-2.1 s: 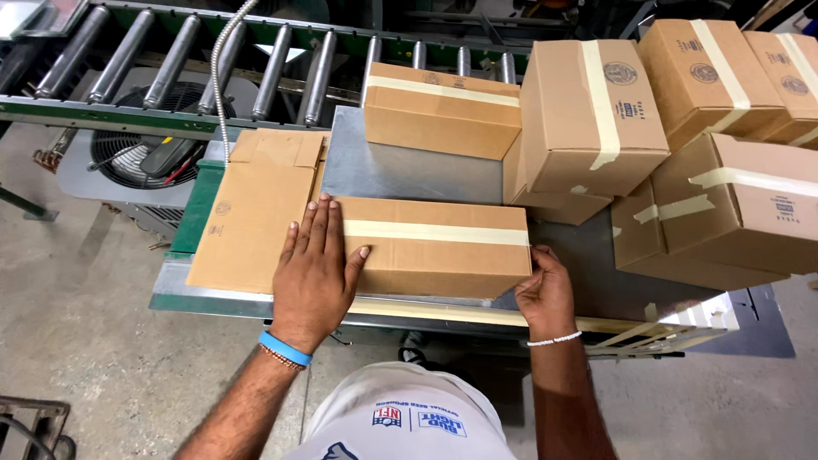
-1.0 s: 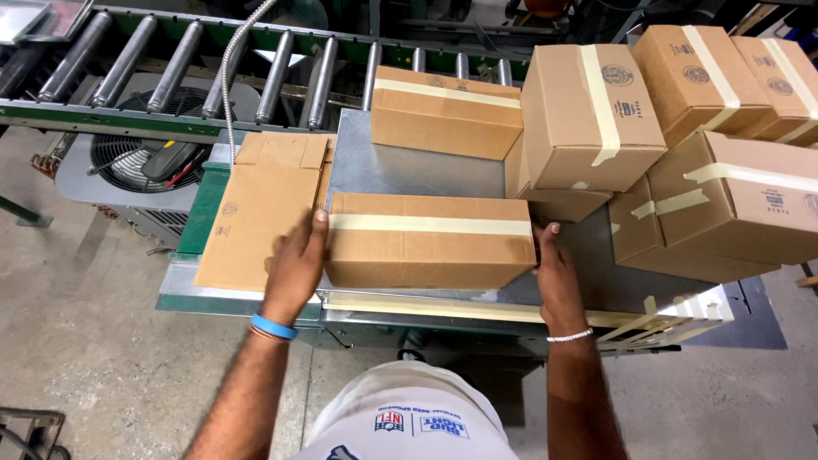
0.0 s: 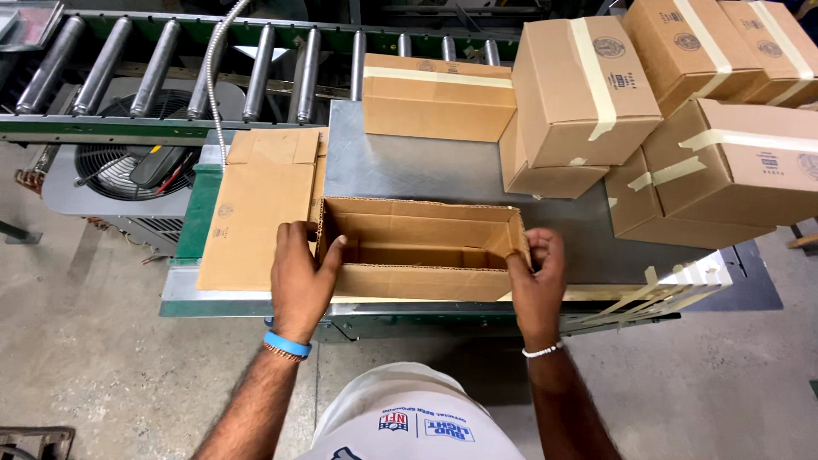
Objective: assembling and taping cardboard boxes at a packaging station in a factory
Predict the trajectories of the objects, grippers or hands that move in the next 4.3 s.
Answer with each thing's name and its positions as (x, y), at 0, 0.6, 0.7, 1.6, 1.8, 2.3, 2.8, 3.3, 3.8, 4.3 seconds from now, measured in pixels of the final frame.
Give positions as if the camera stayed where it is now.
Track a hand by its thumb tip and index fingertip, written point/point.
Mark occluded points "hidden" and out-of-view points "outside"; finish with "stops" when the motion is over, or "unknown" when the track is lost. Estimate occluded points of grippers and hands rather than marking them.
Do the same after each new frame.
long narrow cardboard box: (422, 249) (416, 248) (415, 247) (426, 229) stops
left hand: (344, 235)/(317, 233) (374, 260)/(326, 218) (376, 253)/(313, 208) (397, 263)/(385, 206) stops
right hand: (513, 248)/(535, 234) (471, 240)/(521, 191) (464, 242)/(500, 197) (517, 222)/(517, 192) (629, 256)/(627, 246) (649, 270)/(646, 252) (656, 265)/(655, 252) (650, 262)/(647, 259) (649, 258)/(644, 254) (649, 272)/(655, 265)

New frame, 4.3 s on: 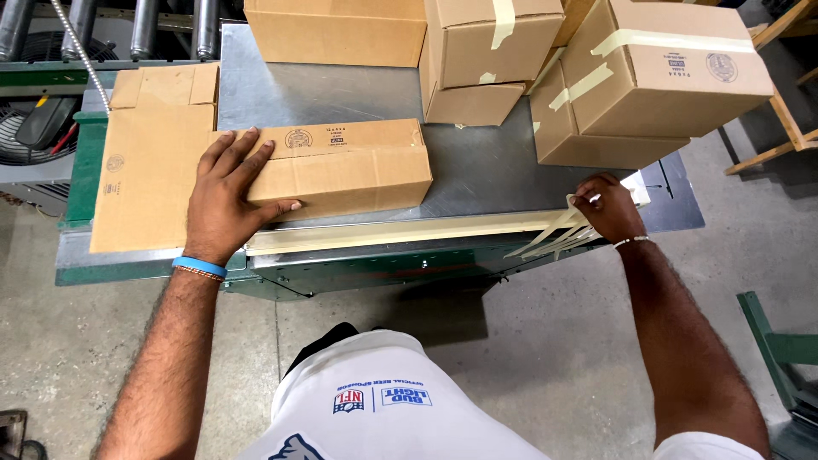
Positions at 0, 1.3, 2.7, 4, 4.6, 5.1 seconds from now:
long narrow cardboard box: (329, 170) (328, 169) (318, 166) (318, 166) (318, 166) (296, 152)
strip of masking tape: (560, 233) (455, 301) (339, 141) (317, 138) stops
left hand: (298, 207)/(272, 145) (298, 203)/(277, 144) (312, 202)/(298, 185) (217, 153)/(214, 155) (222, 154)/(223, 168) (204, 146)/(207, 118)
right hand: (575, 202)/(580, 194) (471, 267)/(472, 268) (375, 98)/(381, 95) (430, 98)/(421, 97) (430, 101)/(428, 102) (426, 100)/(421, 99)

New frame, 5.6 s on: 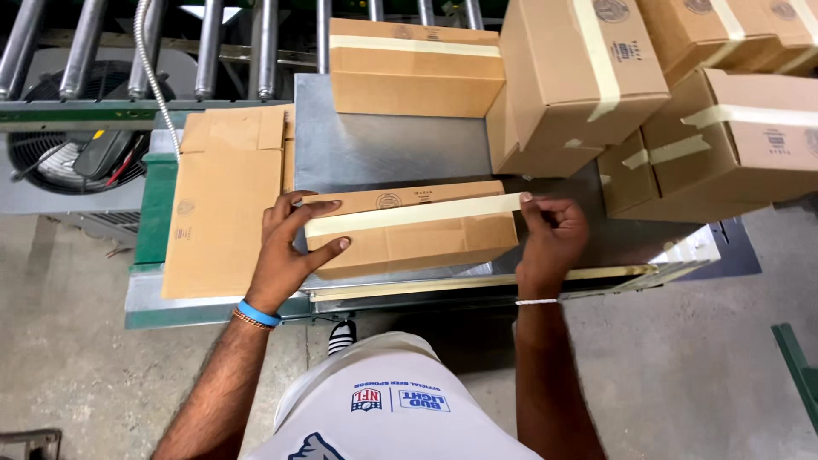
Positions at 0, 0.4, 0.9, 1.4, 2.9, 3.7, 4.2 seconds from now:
long narrow cardboard box: (412, 230) (409, 231) (412, 229) (406, 228) (405, 208) (420, 130) (419, 125)
strip of masking tape: (414, 213) (410, 221) (412, 221) (406, 218) (403, 195) (417, 112) (415, 107)
left hand: (349, 244)/(340, 204) (350, 246)/(341, 206) (362, 247)/(357, 202) (520, 277)/(506, 209) (354, 251)/(325, 177) (361, 156)/(343, 90) (365, 154)/(345, 88)
right hand: (525, 194)/(538, 207) (516, 203)/(528, 215) (508, 207)/(513, 221) (496, 198)/(496, 210) (478, 198)/(487, 187) (488, 119)/(504, 128) (453, 137)/(482, 149)

